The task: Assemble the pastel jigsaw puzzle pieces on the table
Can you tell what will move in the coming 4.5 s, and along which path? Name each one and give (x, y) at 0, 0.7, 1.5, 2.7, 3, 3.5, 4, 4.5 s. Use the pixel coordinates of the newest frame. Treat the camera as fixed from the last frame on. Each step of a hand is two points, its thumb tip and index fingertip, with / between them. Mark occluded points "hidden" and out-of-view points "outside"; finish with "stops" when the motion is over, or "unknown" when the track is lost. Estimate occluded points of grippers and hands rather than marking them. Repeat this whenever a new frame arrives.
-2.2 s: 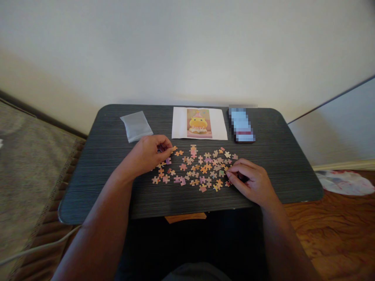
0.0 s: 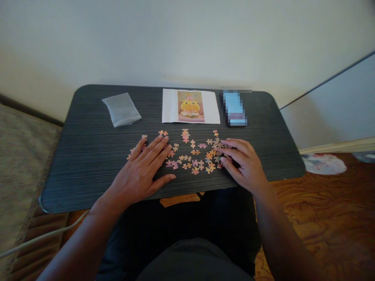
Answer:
pale yellow puzzle piece: (209, 169) (209, 169) (209, 173) (207, 165) (198, 152) (192, 156) (191, 155) (190, 153)
left hand: (174, 176)/(176, 148) (193, 171)/(195, 165) (191, 171)/(198, 164) (194, 174)/(200, 171) (190, 165)/(194, 164) (192, 162)/(191, 159) (190, 159)/(188, 158) (189, 158)/(186, 158)
right hand: (223, 161)/(217, 151) (218, 167)/(212, 164) (212, 175)/(210, 171) (207, 168)/(213, 169) (198, 154)/(202, 150) (192, 159)/(196, 156) (206, 158)/(205, 153) (194, 158)/(192, 154)

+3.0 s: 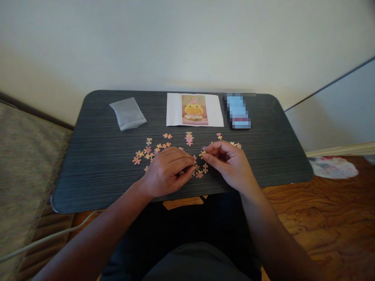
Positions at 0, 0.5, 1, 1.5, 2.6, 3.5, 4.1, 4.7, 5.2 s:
pale yellow puzzle piece: (202, 155) (197, 159) (195, 157) (194, 156) (194, 156) (191, 152) (174, 146) (177, 141) (177, 142)
left hand: (194, 168)/(198, 166) (196, 165)/(195, 161) (194, 161)/(192, 161) (193, 161)/(190, 161) (191, 160)/(190, 158) (188, 153)/(186, 156) (172, 147)/(172, 147) (174, 143)/(174, 141) (172, 143)/(174, 141)
right hand: (202, 157)/(206, 153) (197, 162)/(200, 158) (210, 161)/(209, 156) (198, 161)/(196, 156) (197, 158)/(194, 154) (211, 149)/(207, 147) (229, 145)/(225, 144) (229, 148)/(225, 146) (223, 154)/(219, 150)

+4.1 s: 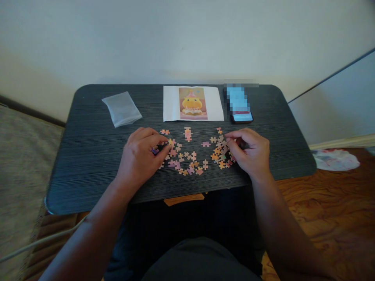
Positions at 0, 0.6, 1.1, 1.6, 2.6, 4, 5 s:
pink puzzle piece: hidden hidden hidden hidden (220, 141) (197, 136) (217, 135)
left hand: (170, 144)/(169, 144) (172, 140)/(171, 138) (170, 140)/(172, 137) (152, 131)/(156, 129) (136, 127)/(139, 126) (177, 152)/(185, 146) (170, 148)/(176, 145)
right hand: (229, 140)/(225, 139) (229, 143)/(225, 142) (224, 150)/(218, 146) (221, 149)/(219, 145) (220, 141)/(220, 135) (197, 138)/(197, 137) (219, 134)/(218, 134)

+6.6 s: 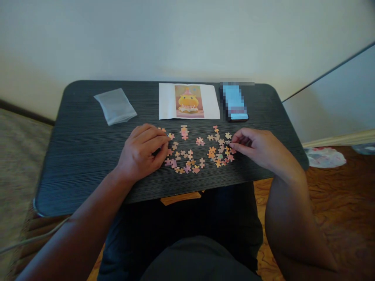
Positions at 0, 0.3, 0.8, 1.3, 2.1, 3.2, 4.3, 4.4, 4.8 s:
beige-pink puzzle piece: (230, 144) (193, 141) (180, 144) (180, 136) stops
left hand: (167, 145)/(172, 143) (174, 146)/(178, 139) (179, 145)/(182, 144) (178, 138)/(177, 139) (178, 138)/(178, 138) (178, 140)/(178, 145) (172, 147)/(181, 141) (172, 148)/(180, 141) (177, 149)/(185, 140)
right hand: (230, 145)/(233, 146) (196, 144)/(199, 144) (181, 145)/(184, 144) (200, 142)/(196, 141) (194, 141)/(181, 137) stops

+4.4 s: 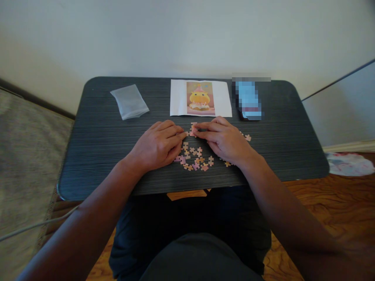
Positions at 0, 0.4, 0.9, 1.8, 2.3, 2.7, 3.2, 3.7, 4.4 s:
left hand: (181, 144)/(189, 138) (186, 145)/(195, 137) (187, 146)/(198, 137) (181, 138)/(187, 135) (179, 135)/(179, 138) (175, 134)/(176, 135) (175, 134)/(177, 132) (175, 134)/(177, 134) (171, 130)/(175, 131)
right hand: (205, 137)/(191, 133) (205, 137)/(191, 134) (207, 136)/(191, 132) (224, 125)/(212, 125) (237, 141)/(230, 138) (257, 139)/(252, 135) (247, 154)/(243, 147) (249, 141)/(248, 135) (253, 141)/(251, 139)

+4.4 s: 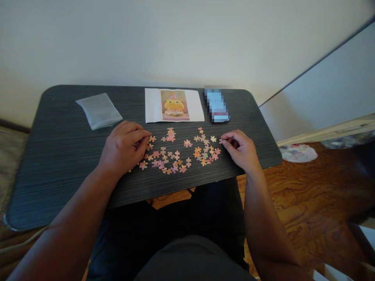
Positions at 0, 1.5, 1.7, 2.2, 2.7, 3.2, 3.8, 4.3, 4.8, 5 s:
left hand: (148, 137)/(152, 138) (138, 146)/(137, 142) (135, 143)/(137, 141) (132, 139)/(136, 136) (139, 138)/(143, 138) (134, 140)/(139, 140) (130, 140)/(137, 133) (124, 141)/(130, 132) (124, 141)/(125, 139) (123, 140)/(124, 140)

